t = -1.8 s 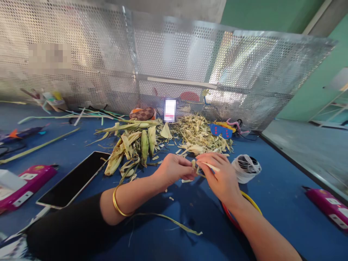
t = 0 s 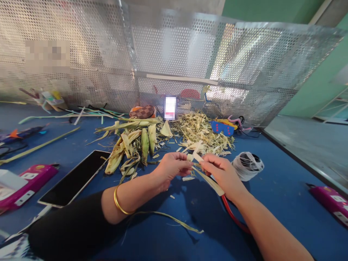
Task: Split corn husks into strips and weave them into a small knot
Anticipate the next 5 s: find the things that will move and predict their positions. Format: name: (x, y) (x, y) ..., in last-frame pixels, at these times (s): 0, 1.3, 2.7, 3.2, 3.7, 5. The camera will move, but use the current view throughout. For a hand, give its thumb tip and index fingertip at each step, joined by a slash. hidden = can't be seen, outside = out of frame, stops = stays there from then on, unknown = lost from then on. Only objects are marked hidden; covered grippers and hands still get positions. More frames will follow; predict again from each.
woven corn husk strips: (194, 162) (195, 164) (192, 163) (194, 168) (194, 173) (198, 175)
left hand: (196, 164)/(189, 163) (200, 170)/(192, 162) (195, 169)/(195, 168) (194, 173)/(196, 175) (191, 173)/(194, 180) (208, 184)/(200, 188)
right hand: (200, 162)/(206, 173) (198, 165)/(204, 175) (195, 162)/(193, 158) (196, 166)/(193, 167) (195, 167)/(197, 173) (202, 150)/(201, 155)

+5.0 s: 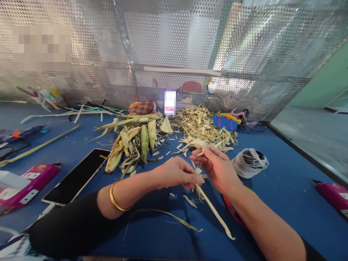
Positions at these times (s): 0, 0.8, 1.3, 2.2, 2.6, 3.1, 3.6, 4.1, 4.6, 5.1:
woven corn husk strips: (197, 174) (192, 162) (189, 158) (186, 155) (186, 155) (186, 154) (191, 161) (193, 166) (193, 171) (195, 173)
left hand: (208, 184)/(200, 187) (199, 164)/(197, 167) (193, 159)/(193, 163) (192, 154)/(192, 158) (192, 154)/(193, 158) (192, 151)/(191, 154) (197, 157)/(195, 164) (196, 165)/(195, 171) (202, 178)/(202, 185) (205, 182)/(202, 187)
right hand: (202, 149)/(201, 154) (198, 159)/(197, 162) (208, 151)/(203, 150) (189, 174)/(184, 177) (184, 182)/(181, 188) (195, 160)/(196, 165) (200, 151)/(195, 159) (198, 153)/(201, 159) (189, 162)/(192, 166) (194, 157)/(194, 162)

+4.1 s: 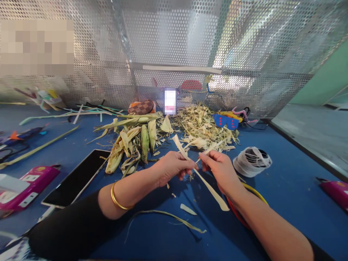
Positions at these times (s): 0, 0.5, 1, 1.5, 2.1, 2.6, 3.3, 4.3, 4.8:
woven corn husk strips: (195, 165) (196, 171) (197, 173) (195, 168) (188, 157) (190, 154) (190, 159) (196, 162) (197, 168)
left hand: (198, 165)/(198, 170) (204, 178)/(204, 185) (208, 182)/(205, 187) (204, 163)/(198, 171) (194, 153)/(194, 158) (194, 155)/(194, 155) (196, 159)/(195, 156) (201, 159)/(196, 168) (204, 170)/(201, 180)
right hand: (200, 152)/(203, 159) (191, 162)/(194, 166) (196, 156)/(196, 162) (200, 162)/(203, 169) (197, 165)/(205, 177) (202, 158)/(198, 156) (192, 176)/(187, 179) (198, 155)/(200, 162) (197, 158)/(197, 161)

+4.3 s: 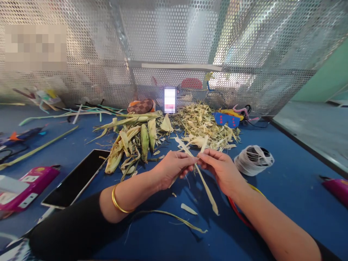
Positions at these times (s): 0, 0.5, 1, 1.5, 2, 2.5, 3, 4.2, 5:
woven corn husk strips: (196, 161) (197, 167) (199, 169) (194, 163) (195, 169) (185, 154) (184, 153) (196, 155) (192, 155)
left hand: (202, 158)/(196, 168) (205, 169)/(201, 179) (208, 173)/(205, 181) (200, 162)/(199, 169) (199, 170)/(200, 179) (188, 150)/(193, 154) (190, 149)/(193, 155) (201, 160)/(197, 161) (196, 153)/(192, 156)
right hand: (198, 155)/(200, 161) (198, 157)/(197, 160) (198, 154)/(199, 162) (203, 153)/(202, 158) (200, 157)/(200, 160) (193, 166)/(190, 168) (188, 172)/(180, 169) (196, 152)/(199, 160) (199, 163)/(189, 160)

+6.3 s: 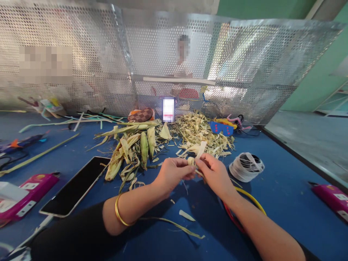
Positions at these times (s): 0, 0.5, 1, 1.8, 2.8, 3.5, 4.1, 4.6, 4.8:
woven corn husk strips: (193, 161) (190, 160) (191, 160) (193, 162) (198, 178) (198, 179) (193, 169) (189, 162) (189, 161)
left hand: (199, 168)/(197, 171) (194, 161)/(191, 164) (195, 164)/(193, 166) (194, 166)/(191, 166) (195, 182)/(198, 185) (203, 184)/(197, 189) (198, 172)/(193, 176) (197, 164)/(192, 169) (196, 163)/(192, 167)
right hand: (195, 160)/(198, 167) (192, 165)/(193, 163) (200, 163)/(195, 161) (197, 165)/(202, 173) (197, 163)/(201, 171) (199, 158)/(200, 165) (198, 164)/(200, 173) (186, 179)/(182, 178) (187, 178)/(184, 177)

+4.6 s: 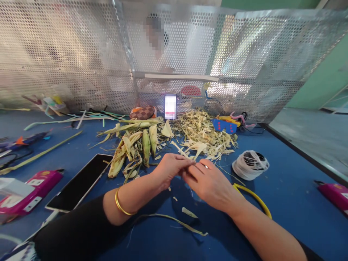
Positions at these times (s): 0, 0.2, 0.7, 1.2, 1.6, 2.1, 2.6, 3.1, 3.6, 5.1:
woven corn husk strips: (192, 159) (191, 159) (187, 154) (190, 156) (190, 158) (190, 159) (198, 171) (199, 173) (193, 157) (198, 166)
left hand: (200, 162)/(194, 166) (199, 160)/(194, 165) (191, 151)/(189, 158) (194, 154)/(192, 161) (196, 155)/(193, 160) (195, 154)/(193, 160) (204, 173)/(201, 173) (203, 174)/(199, 181) (200, 160)/(194, 156) (207, 170)/(201, 170)
right hand: (189, 177)/(184, 175) (189, 176)/(186, 174) (193, 171)/(188, 168) (189, 170)/(191, 180) (187, 184)/(190, 192) (198, 161)/(198, 168) (200, 156)/(201, 164) (204, 158)/(202, 152) (191, 169)/(192, 175) (198, 160)/(202, 167)

